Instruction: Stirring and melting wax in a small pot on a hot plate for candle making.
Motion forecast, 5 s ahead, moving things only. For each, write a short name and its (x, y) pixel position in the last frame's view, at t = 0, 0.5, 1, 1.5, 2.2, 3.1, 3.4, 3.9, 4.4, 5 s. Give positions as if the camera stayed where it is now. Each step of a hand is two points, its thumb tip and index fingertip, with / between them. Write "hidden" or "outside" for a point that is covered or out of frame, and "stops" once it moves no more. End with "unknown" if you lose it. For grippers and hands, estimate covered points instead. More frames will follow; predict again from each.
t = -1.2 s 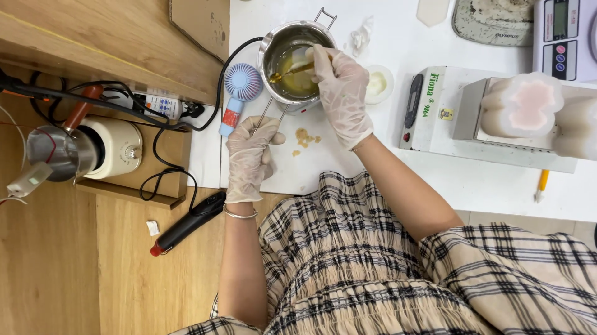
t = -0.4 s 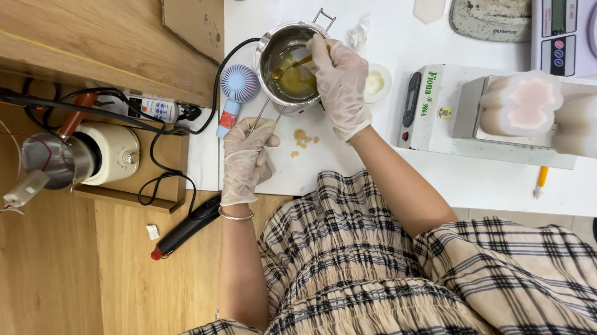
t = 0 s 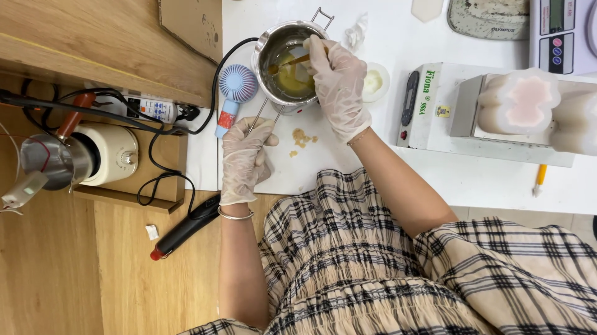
small gold metal stirring spoon: (294, 61) (306, 81) (300, 63) (307, 46) (290, 34) (309, 46) (313, 50) (314, 62) (311, 80) (288, 97)
left hand: (269, 126)/(268, 123) (272, 122)/(270, 121) (273, 123)/(272, 124) (275, 129)/(275, 132) (286, 137)/(286, 131) (286, 133)/(283, 131) (287, 130)/(283, 134) (289, 131)/(285, 136) (289, 132)/(284, 135) (290, 137)/(289, 132)
right hand: (309, 44)/(305, 49) (320, 71)/(319, 69) (318, 62)/(316, 60) (323, 36)/(321, 35) (309, 36)/(308, 32) (334, 36)/(330, 36) (333, 39)/(339, 41) (331, 46)/(342, 51) (323, 56)/(337, 68) (300, 94)/(299, 84)

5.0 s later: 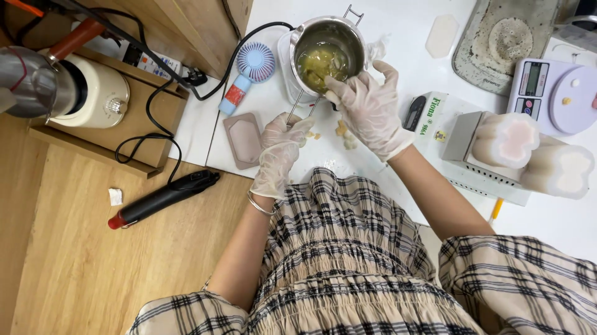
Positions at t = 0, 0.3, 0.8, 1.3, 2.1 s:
small gold metal stirring spoon: (324, 87) (332, 91) (332, 75) (327, 90) (332, 72)
right hand: (336, 88)/(338, 78) (337, 95)/(341, 86) (331, 100)/(334, 83) (330, 97)/(338, 85) (321, 102)/(327, 84)

